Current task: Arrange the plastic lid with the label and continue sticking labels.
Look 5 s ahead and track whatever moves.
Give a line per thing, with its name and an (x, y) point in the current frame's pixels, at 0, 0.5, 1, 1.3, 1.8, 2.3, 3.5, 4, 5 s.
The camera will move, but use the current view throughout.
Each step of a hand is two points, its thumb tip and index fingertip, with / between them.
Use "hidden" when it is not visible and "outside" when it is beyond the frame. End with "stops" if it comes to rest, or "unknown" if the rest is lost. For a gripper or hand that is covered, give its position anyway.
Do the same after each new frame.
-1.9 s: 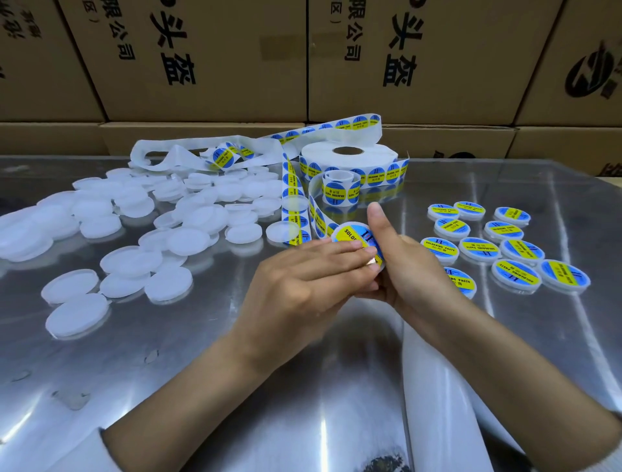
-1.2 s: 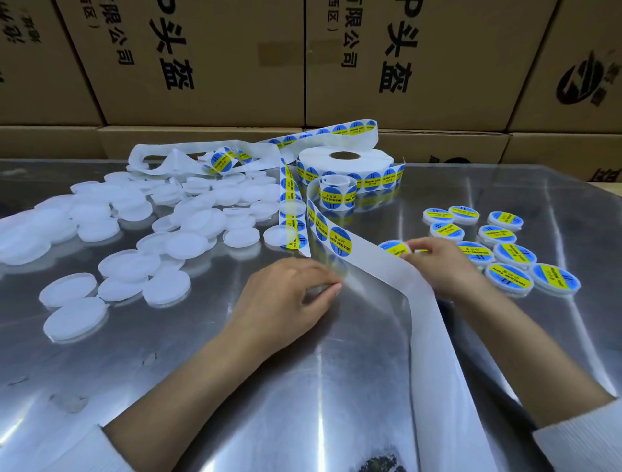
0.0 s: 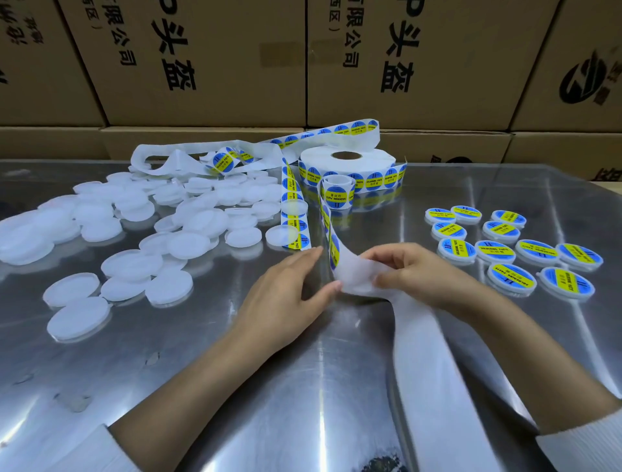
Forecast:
round plastic lid: hidden (261, 306) (261, 306) (261, 306) hidden hidden (282, 298) (325, 268) (337, 268)
long label backing strip: (413, 316) (411, 317) (412, 318) (431, 311) (385, 324) stops
round blue and yellow sticker: hidden (346, 287) (347, 286) (321, 249) (339, 262) (359, 290) (326, 265) (338, 262) (339, 267)
left hand: (340, 283)/(324, 242) (354, 296)/(365, 271) (343, 274)/(356, 273) (321, 245)/(327, 246) (360, 294)/(343, 236) (354, 293)/(334, 221) (297, 319)/(295, 281) (344, 291)/(337, 214) (355, 294)/(335, 208)
right hand: (377, 283)/(352, 278) (355, 294)/(351, 300) (398, 304)/(381, 313) (427, 304)/(418, 314) (372, 240)/(356, 267) (345, 279)/(345, 300) (335, 265)/(331, 262) (346, 252)/(343, 262) (341, 252)/(343, 265)

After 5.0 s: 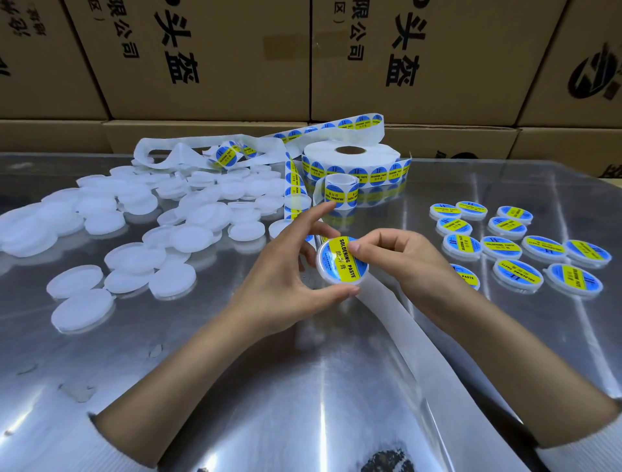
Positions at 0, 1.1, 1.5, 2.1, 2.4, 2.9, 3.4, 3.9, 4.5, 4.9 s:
round plastic lid: (342, 262) (363, 255) (367, 245) (382, 232) (386, 260) (385, 268) (401, 255) (421, 240) stops
round plastic lid: (281, 229) (281, 229) (281, 229) (281, 229) (281, 229) (287, 252) (301, 257) (307, 300) stops
long label backing strip: (394, 321) (394, 321) (394, 321) (394, 321) (394, 321) (394, 321) (394, 321) (372, 322) (377, 325) (382, 331)
round blue and yellow sticker: (344, 260) (366, 256) (366, 240) (383, 231) (386, 259) (397, 254) (407, 248) (420, 240) stops
round blue and yellow sticker: hidden hidden hidden (347, 257) (347, 257) (347, 257) (347, 257) (344, 274) (346, 286) (356, 293)
left hand: (360, 288)/(340, 201) (385, 290)/(353, 203) (381, 280)/(389, 259) (354, 261)/(337, 209) (309, 262)/(284, 226) (306, 263)/(302, 255) (305, 260)/(308, 262) (307, 254)/(309, 250) (355, 293)/(351, 292) (364, 296)/(361, 304)
right hand: (346, 246)/(348, 259) (369, 204)/(357, 264) (376, 199)/(371, 257) (402, 199)/(401, 256) (391, 235)/(409, 270) (360, 269)/(356, 273) (375, 236)/(369, 244) (361, 281)/(353, 281) (359, 302)/(344, 297) (374, 313)/(359, 311)

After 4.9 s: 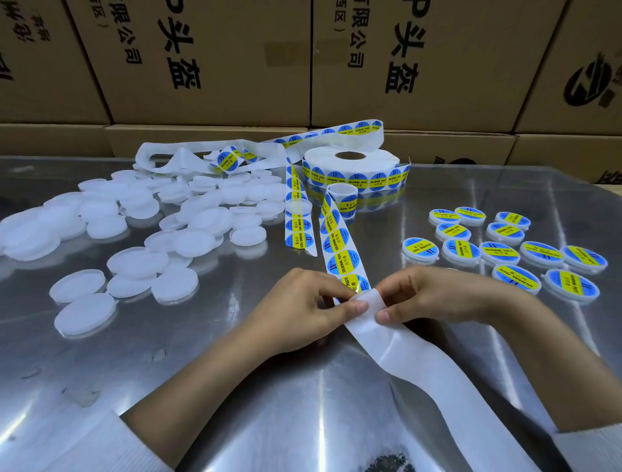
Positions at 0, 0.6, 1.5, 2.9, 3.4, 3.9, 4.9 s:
round plastic lid: (311, 306) (311, 306) (311, 306) (342, 261) (347, 263) (349, 261) (357, 258)
round blue and yellow sticker: (358, 298) (354, 287) (354, 271) (350, 258) (350, 261) (351, 259) (359, 255)
left hand: (365, 301)/(362, 309) (351, 279)/(353, 283) (350, 273)/(343, 241) (353, 286)/(346, 211) (362, 286)/(348, 208) (366, 283)/(342, 204) (374, 287)/(348, 202)
right hand: (375, 318)/(360, 316) (376, 316)/(358, 311) (347, 263)/(338, 282) (364, 249)/(351, 253) (363, 249)/(354, 254) (361, 248)/(353, 254) (338, 244)/(348, 285)

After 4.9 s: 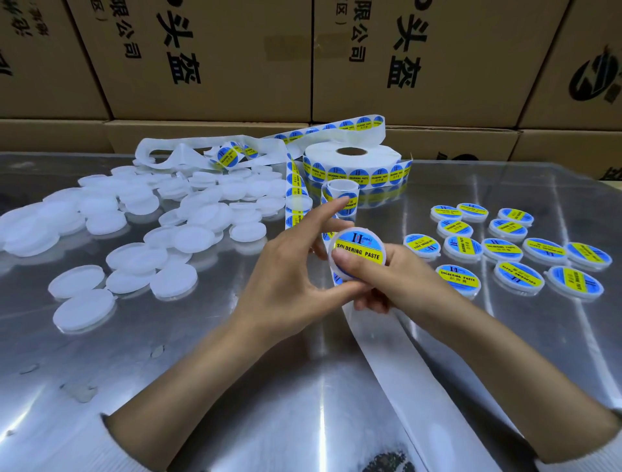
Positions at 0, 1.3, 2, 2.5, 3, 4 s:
round plastic lid: (357, 254) (384, 255) (430, 246) (440, 246) stops
round plastic lid: hidden hidden hidden (275, 264) (303, 276) (312, 313)
long label backing strip: (379, 331) (379, 331) (379, 331) (380, 323) (386, 319) (377, 323)
round blue and yellow sticker: (359, 251) (383, 254) (430, 244) (440, 245) stops
left hand: (375, 283)/(348, 197) (257, 240)/(248, 216) (254, 258)/(238, 253) (284, 264)/(290, 259) (304, 249)/(308, 259) (345, 272)/(359, 264)
right hand: (338, 240)/(348, 281) (397, 239)/(400, 269) (412, 259)/(425, 254) (361, 265)/(362, 275) (365, 258)/(366, 271) (351, 283)/(344, 277)

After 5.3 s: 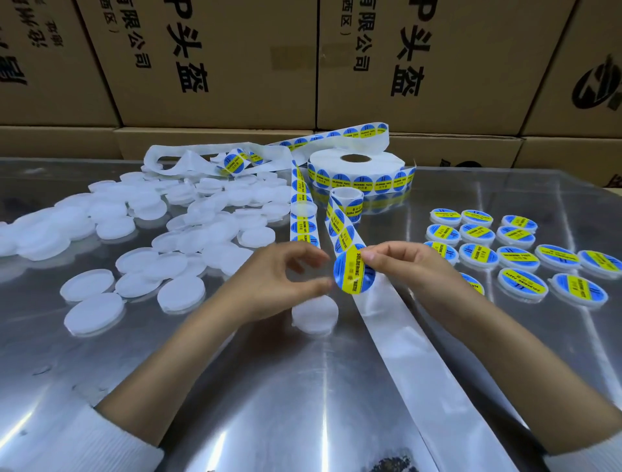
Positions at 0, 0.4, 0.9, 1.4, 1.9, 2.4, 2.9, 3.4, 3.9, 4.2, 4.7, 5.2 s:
round plastic lid: (315, 314) (307, 296) (352, 269) (353, 267) (356, 265) (354, 257) (368, 267) (384, 263) (412, 243) (392, 278) (415, 259) (445, 261)
round plastic lid: (237, 260) (237, 260) (237, 260) (237, 260) (237, 260) (237, 260) (237, 260) (237, 260) (237, 260) (238, 262) (273, 274) (329, 292)
round blue and yellow sticker: (354, 270) (357, 249) (354, 260) (355, 264) (356, 263) (354, 255) (369, 267) (385, 263) (412, 241) (392, 276) (415, 257) (441, 258)
left hand: (340, 282)/(333, 261) (322, 318)/(311, 280) (356, 295)/(343, 217) (360, 295)/(342, 212) (364, 291)/(342, 211) (373, 286)/(341, 208) (383, 294)/(359, 219) (381, 285)/(388, 256) (328, 259)/(335, 255) (302, 279)/(270, 254) (332, 291)/(333, 273) (347, 290)/(346, 263)
right hand: (363, 255)/(356, 264) (372, 243)/(368, 246) (372, 252)/(363, 260) (370, 255)/(357, 262) (366, 253)/(364, 259) (360, 252)/(365, 223) (360, 228)/(361, 278) (383, 213)/(372, 266) (421, 219)/(415, 257) (400, 259)/(405, 252) (411, 268)/(417, 252) (355, 279)/(345, 272)

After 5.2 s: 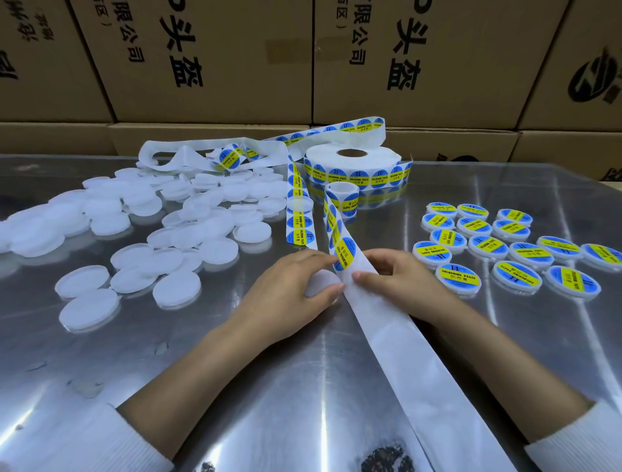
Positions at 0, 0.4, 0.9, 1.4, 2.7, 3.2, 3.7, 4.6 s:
round plastic lid: (324, 285) (312, 290) (312, 290) (312, 290) (337, 255) (347, 256) (349, 256) (352, 248)
round blue and yellow sticker: (344, 254) (343, 274) (343, 276) (350, 256) (353, 248) (351, 253) (352, 252) (353, 246)
left hand: (343, 283)/(342, 257) (348, 286)/(352, 279) (330, 266)/(332, 266) (344, 250)/(332, 229) (351, 281)/(341, 228) (367, 282)/(350, 229) (372, 280)/(350, 228) (373, 271)/(351, 219)
right hand: (351, 273)/(340, 266) (347, 284)/(334, 284) (360, 284)/(349, 285) (365, 228)/(352, 252) (365, 236)/(361, 249) (358, 241)/(359, 254) (351, 241)/(364, 253) (353, 232)/(345, 237)

